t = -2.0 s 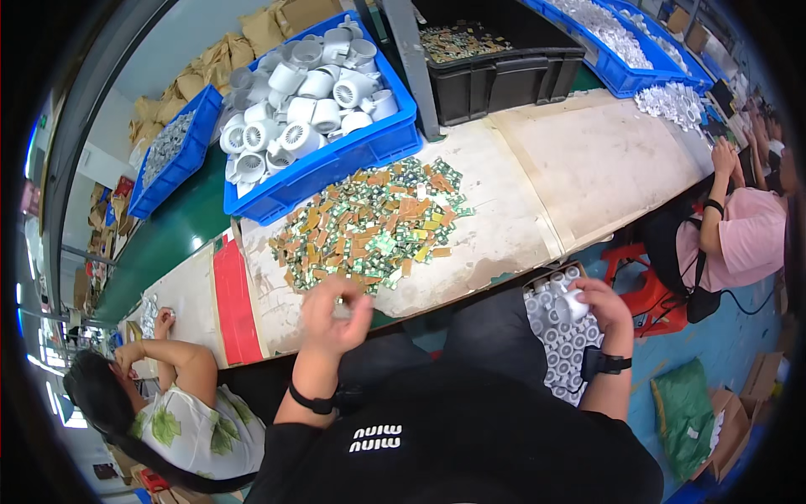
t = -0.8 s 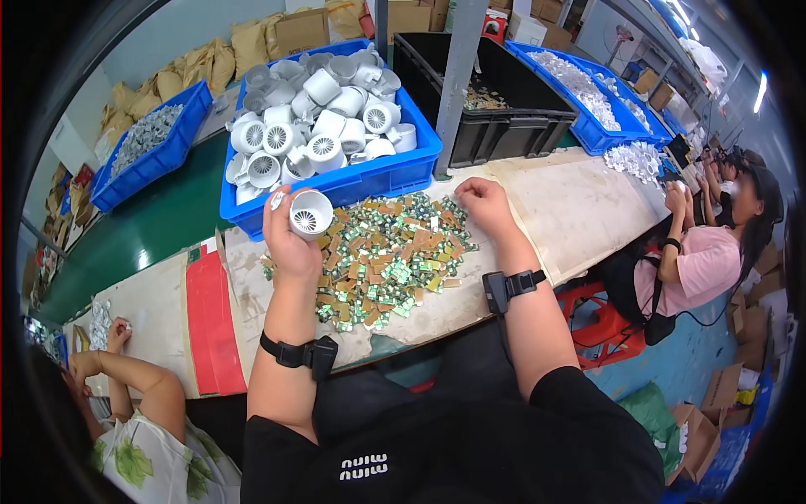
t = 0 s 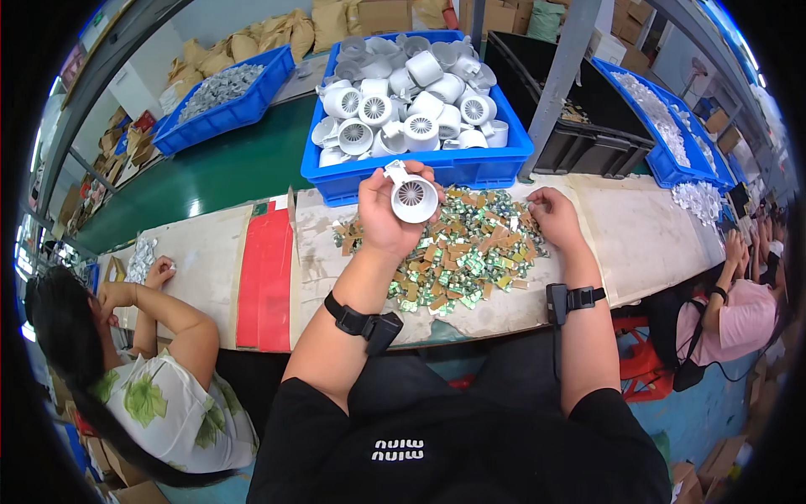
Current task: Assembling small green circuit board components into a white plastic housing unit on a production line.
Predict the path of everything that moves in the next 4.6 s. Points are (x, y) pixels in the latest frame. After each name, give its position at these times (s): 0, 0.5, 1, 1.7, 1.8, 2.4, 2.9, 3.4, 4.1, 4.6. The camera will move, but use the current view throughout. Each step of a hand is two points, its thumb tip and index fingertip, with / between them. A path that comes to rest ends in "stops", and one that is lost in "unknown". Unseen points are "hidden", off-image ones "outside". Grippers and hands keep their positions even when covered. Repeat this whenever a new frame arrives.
white plastic fan housing: (412, 198) (421, 197) (416, 199) (430, 204) (434, 206) (457, 197) (465, 203) (462, 241) (443, 228) (453, 238)
small fan motor with wires: hidden hidden hidden (653, 242) (642, 231) (484, 192) (488, 197) hidden hidden hidden
small green circuit board: hidden hidden hidden hidden hidden hidden (475, 232) (484, 244) (494, 196) hidden
left hand: (374, 168)/(416, 169) (387, 175)/(420, 172) (382, 172)/(417, 175) (409, 181)/(439, 178) (418, 192)/(440, 182) (463, 207)/(457, 174) (471, 219)/(473, 182) (486, 255)/(484, 214) (458, 225)/(447, 184) (471, 247)/(467, 196)
right hand: (532, 209)/(530, 199) (556, 190)/(553, 187) (556, 180)/(550, 176) (643, 250)/(646, 245) (630, 245)/(633, 241) (468, 230)/(465, 215) (480, 241)/(476, 226) (489, 248)/(481, 237) (504, 187)/(495, 185) (474, 246)/(463, 229)

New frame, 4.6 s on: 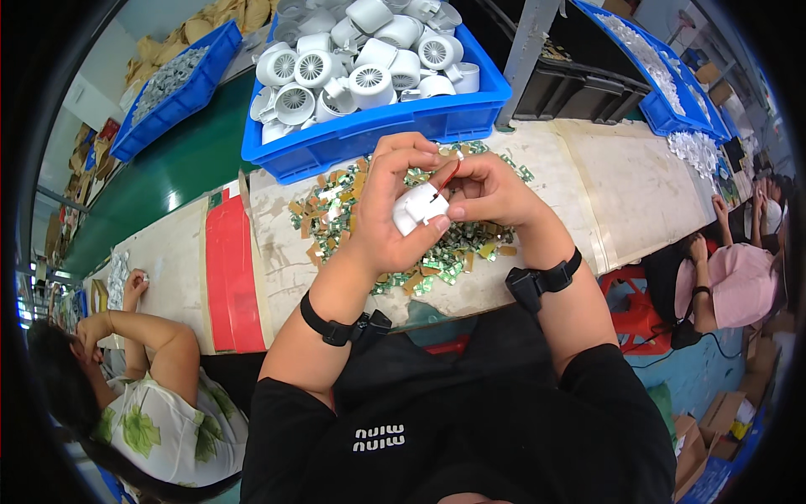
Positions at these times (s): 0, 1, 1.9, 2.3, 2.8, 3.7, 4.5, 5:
white plastic fan housing: (419, 208) (420, 224) (419, 208) hidden hidden hidden (191, 273) hidden
small green circuit board: hidden hidden (444, 178) (442, 172) (447, 182) hidden (227, 255) hidden
left hand: (444, 216)/(431, 155) (433, 188)/(439, 177) (437, 196)/(432, 197) (433, 190)/(426, 192) (438, 193)/(431, 196) (254, 245)/(242, 234) (320, 315)/(318, 312) (352, 452)/(347, 451)
right hand: (448, 212)/(434, 192) (448, 205)/(430, 185) (451, 173)/(457, 173) (447, 166)/(455, 180) (450, 175)/(456, 184) (477, 113)/(478, 134) (461, 123)/(471, 144) (443, 140)/(457, 159)

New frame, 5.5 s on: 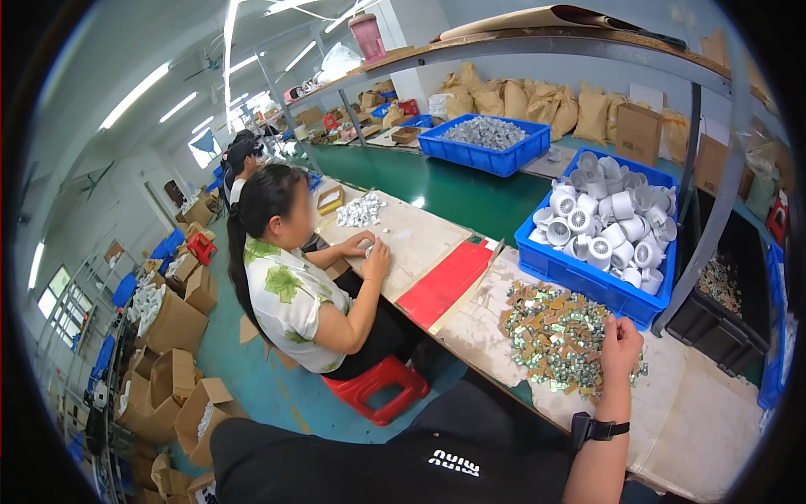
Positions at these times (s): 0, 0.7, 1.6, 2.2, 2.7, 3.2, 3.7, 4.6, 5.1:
white plastic fan housing: hidden hidden hidden hidden (562, 233) (579, 201) (548, 248) (552, 250) (564, 262)
left hand: (363, 457)/(361, 454) (376, 451)/(377, 449) (441, 404)/(432, 405) (467, 412)/(470, 409) (573, 238)/(574, 223) (577, 214)/(574, 186) (531, 252)/(560, 235) (539, 238)/(571, 238) (551, 251)/(578, 249)
right hand: (611, 318)/(609, 333) (670, 319)/(663, 334) (685, 343)/(680, 346) (674, 327)/(671, 322) (655, 317)/(650, 329) (662, 317)/(656, 326) (646, 310)/(640, 321) (655, 316)/(648, 325) (721, 414)/(741, 419)

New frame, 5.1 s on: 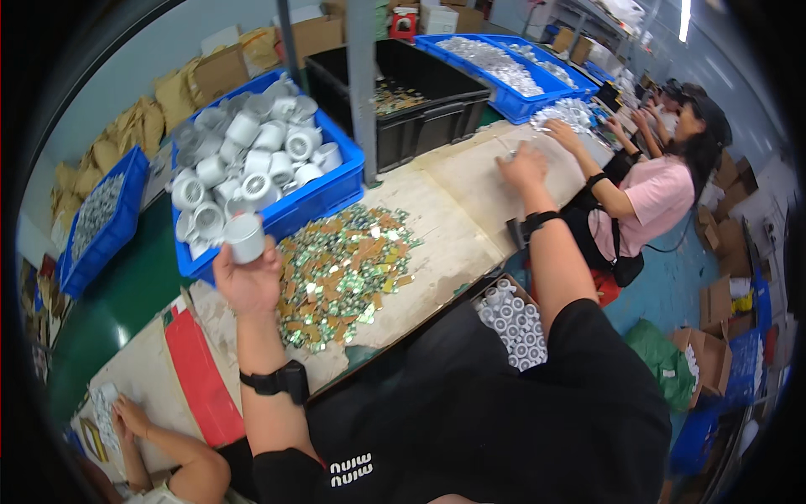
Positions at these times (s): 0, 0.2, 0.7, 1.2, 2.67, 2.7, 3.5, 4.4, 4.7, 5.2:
white plastic fan housing: (244, 237) (289, 225) (306, 224) (321, 235) (309, 267) (308, 267) hidden (308, 264) (305, 266) (319, 274)
small fan motor with wires: hidden (509, 146) (328, 212) (336, 224) hidden hidden hidden hidden hidden hidden
left hand: (224, 244)/(244, 211) (287, 228)/(282, 204) (317, 242)/(299, 204) (336, 255)/(300, 207) (293, 229)/(298, 223) (294, 229)/(299, 224) (314, 241)/(314, 234) (320, 245)/(317, 238) stops
right hand: (502, 163)/(524, 146) (494, 156)/(505, 143) (325, 238)/(309, 200) (337, 252)/(313, 210) (347, 234)/(340, 224) (347, 235)/(340, 226) (332, 226)/(329, 219) (327, 238)/(326, 231) (325, 232)/(318, 231) (326, 231)/(315, 227)

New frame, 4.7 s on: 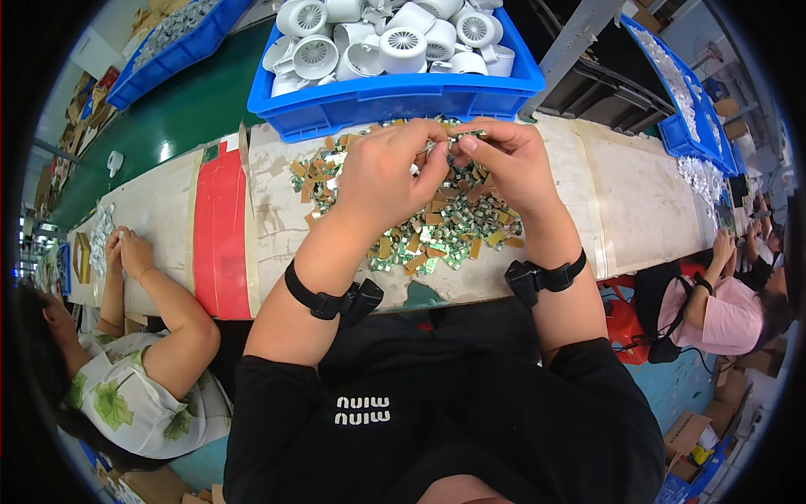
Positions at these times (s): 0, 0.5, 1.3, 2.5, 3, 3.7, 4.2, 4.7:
white plastic fan housing: (416, 168) (427, 186) (408, 158) hidden hidden hidden hidden hidden
white plastic fan housing: hidden hidden hidden hidden hidden (250, 5) (333, 91) (425, 125)
small fan motor with wires: hidden hidden hidden hidden hidden hidden (680, 219) (651, 177)
left hand: (441, 148)/(442, 141) (441, 147)/(440, 143) (438, 143)/(435, 139) (243, 195)/(236, 195) (236, 212)/(191, 191) (248, 23)/(225, 9) (343, 118)/(326, 67) (409, 132)/(424, 92)
right hand: (461, 140)/(450, 134) (466, 140)/(451, 128) (460, 145)/(461, 138) (468, 138)/(472, 143) (450, 139)/(457, 145) (457, 122)/(467, 135) (506, 108)/(511, 107) (635, 180)/(647, 163)

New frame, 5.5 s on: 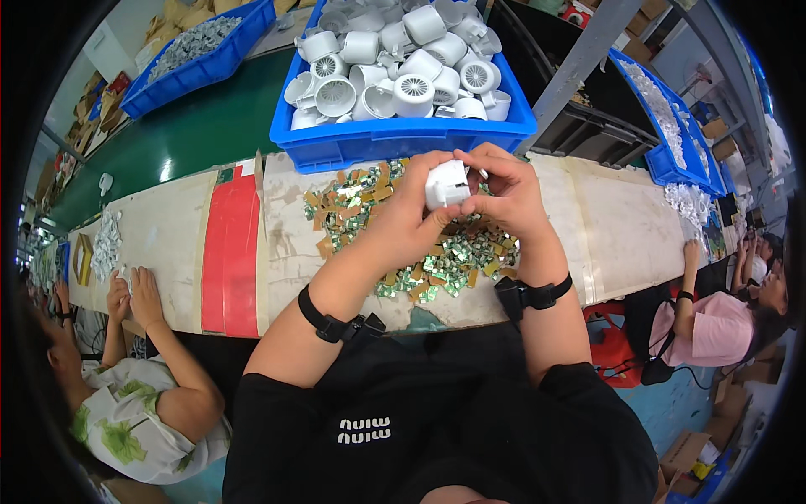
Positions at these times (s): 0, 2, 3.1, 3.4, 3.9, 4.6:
white plastic fan housing: (447, 185) (418, 208) (416, 212) (423, 222) (390, 220) (225, 262)
small green circuit board: hidden (457, 185) (457, 191) (457, 200) (459, 184) (280, 247)
left hand: (463, 204)/(450, 156) (436, 194)/(434, 189) (442, 198)/(441, 193) (439, 197)/(441, 197) (390, 204)/(388, 147) (287, 284)/(235, 241)
right hand: (460, 211)/(456, 158) (460, 187)/(460, 183) (458, 199)/(463, 200) (459, 212)/(461, 200) (466, 164)/(479, 185) (453, 183)/(473, 202)

